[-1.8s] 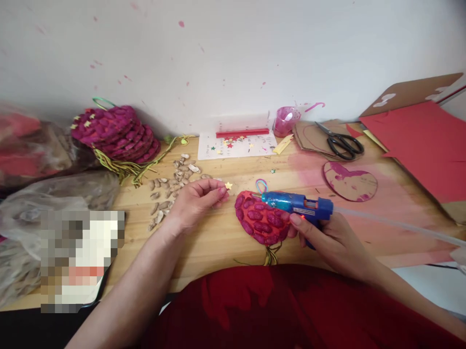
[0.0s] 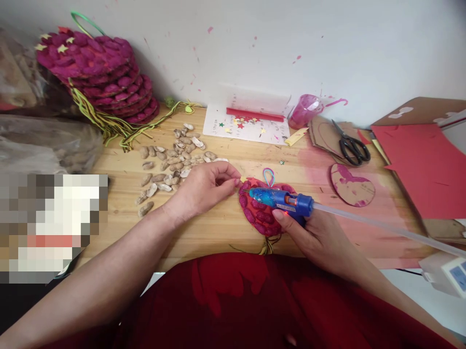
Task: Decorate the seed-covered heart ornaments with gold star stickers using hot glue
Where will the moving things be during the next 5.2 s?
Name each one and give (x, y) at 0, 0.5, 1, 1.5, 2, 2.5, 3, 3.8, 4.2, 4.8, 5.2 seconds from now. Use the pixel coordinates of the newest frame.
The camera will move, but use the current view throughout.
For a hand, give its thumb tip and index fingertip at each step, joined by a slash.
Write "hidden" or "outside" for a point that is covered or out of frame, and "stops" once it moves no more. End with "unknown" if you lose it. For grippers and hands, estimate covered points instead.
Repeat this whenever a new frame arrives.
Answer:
blue hot glue gun: (288, 202) (289, 203) (299, 199) (348, 192) (338, 194) stops
gold star sticker: (242, 178) (243, 179) (242, 179) (243, 186) (249, 190) stops
left hand: (241, 184)/(240, 185) (241, 185)/(240, 186) (239, 181)/(237, 183) (235, 192)/(237, 192) (237, 196)/(244, 192) (236, 197)/(243, 192) (234, 197)/(243, 193) (233, 197)/(245, 194) (235, 199)/(243, 197) stops
right hand: (275, 211)/(270, 216) (276, 212)/(279, 223) (286, 210)/(289, 229) (334, 195)/(319, 208) (328, 197)/(308, 206) (326, 197)/(307, 207) stops

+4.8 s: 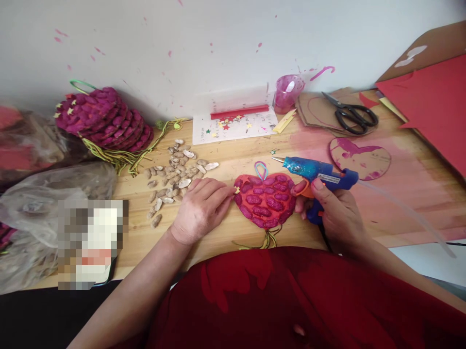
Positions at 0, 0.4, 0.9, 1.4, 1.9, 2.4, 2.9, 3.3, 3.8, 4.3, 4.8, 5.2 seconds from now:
blue hot glue gun: (322, 173) (322, 173) (322, 173) (322, 173) (323, 174) (307, 195) (301, 199) (299, 198) (300, 198) (298, 198) (309, 188) (324, 176)
left hand: (230, 196)/(235, 192) (229, 196)/(233, 194) (238, 202)/(238, 198) (242, 201)/(240, 198) (239, 195)/(238, 201) (241, 198)/(245, 195) (245, 205)/(248, 200) (244, 206)/(248, 202) (244, 205)/(248, 201) (243, 206)/(248, 202) (243, 204)/(247, 201) (249, 194)/(252, 189)
right hand: (311, 178)/(299, 195) (311, 178)/(300, 196) (311, 178)/(300, 196) (312, 179)/(300, 196) (313, 179)/(302, 194) (297, 206)/(293, 212) (291, 210)/(290, 211) (289, 209)/(290, 213) (290, 210)/(290, 214) (289, 210)/(292, 216) (301, 199)/(304, 221) (315, 181)/(305, 200)

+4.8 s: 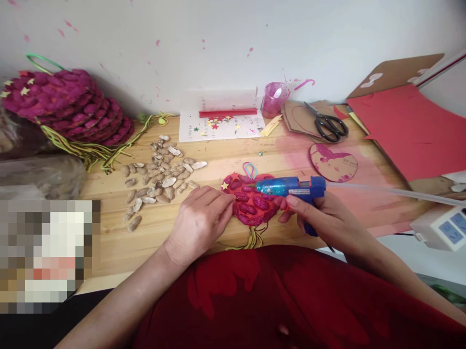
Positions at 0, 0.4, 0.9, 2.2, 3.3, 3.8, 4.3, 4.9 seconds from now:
blue hot glue gun: (293, 188) (306, 177) stops
left hand: (232, 204)/(236, 201) (237, 194)/(241, 189) (242, 193)/(246, 188) (234, 204)/(245, 194) (226, 202)/(235, 194) (219, 195)/(223, 193) stops
right hand: (287, 198)/(288, 219) (298, 182)/(289, 199) (300, 183)/(292, 200) (296, 182)/(292, 201) (295, 184)/(290, 201) (296, 183)/(291, 200) (294, 184)/(287, 200) (294, 184)/(285, 199)

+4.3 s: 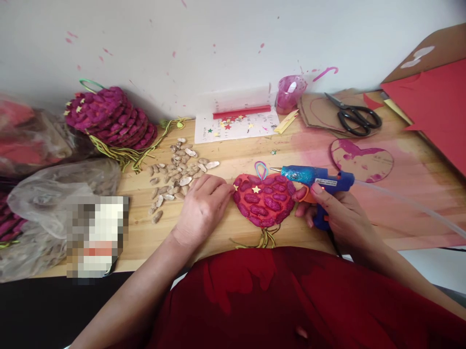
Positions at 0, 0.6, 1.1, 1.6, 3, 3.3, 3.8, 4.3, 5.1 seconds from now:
left hand: (232, 191)/(232, 193) (229, 191)/(233, 191) (228, 193)/(235, 189) (214, 185)/(224, 178) (209, 132)/(213, 135) (207, 132)/(212, 132) (205, 130)/(208, 132) (209, 134)/(212, 137) (210, 133)/(213, 136)

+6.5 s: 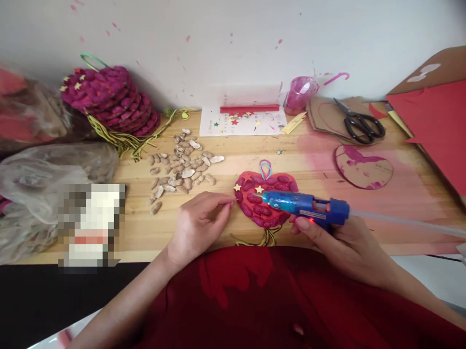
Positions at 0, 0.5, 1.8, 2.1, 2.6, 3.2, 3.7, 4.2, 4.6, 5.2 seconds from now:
blue hot glue gun: (309, 206) (290, 215) (289, 216) (289, 216) (289, 217) (303, 207) (312, 198) stops
gold star sticker: (235, 200) (238, 205) (238, 203) (239, 204) (243, 205) (243, 205) (247, 205) stops
left hand: (228, 204)/(235, 202) (231, 209)/(240, 207) (232, 209)/(237, 206) (231, 208)/(237, 205) (236, 211)/(246, 205) (236, 210)/(244, 205) (237, 216)/(247, 207) (238, 213)/(249, 205) (236, 215)/(249, 206) (234, 217)/(250, 207)
right hand: (297, 218)/(294, 228) (281, 228)/(268, 220) (281, 229)/(278, 234) (280, 228)/(281, 236) (282, 231)/(280, 236) (291, 218)/(288, 234) (303, 207)/(292, 221) (302, 206)/(293, 224) stops

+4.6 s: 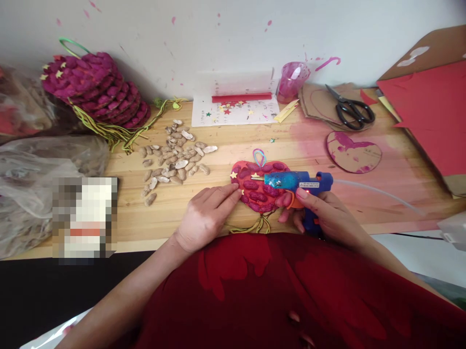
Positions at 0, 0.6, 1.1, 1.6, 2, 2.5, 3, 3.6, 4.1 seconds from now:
blue hot glue gun: (302, 181) (303, 182) (302, 181) (305, 181) (307, 180) (326, 172) (322, 172) (323, 172) (317, 175)
left hand: (230, 203)/(243, 193) (229, 204)/(243, 194) (228, 204)/(243, 195) (227, 203)/(243, 195) (227, 203)/(243, 196) (206, 121)/(212, 123) (208, 120)/(213, 121) (206, 117)/(210, 121) (227, 136)/(222, 145)
right hand: (294, 189)/(286, 208) (295, 190)/(287, 208) (294, 188)/(288, 209) (296, 187)/(288, 206) (301, 186)/(292, 208) (315, 177)/(299, 199) (313, 178)/(300, 197) (314, 177)/(299, 196) (308, 181)/(298, 205)

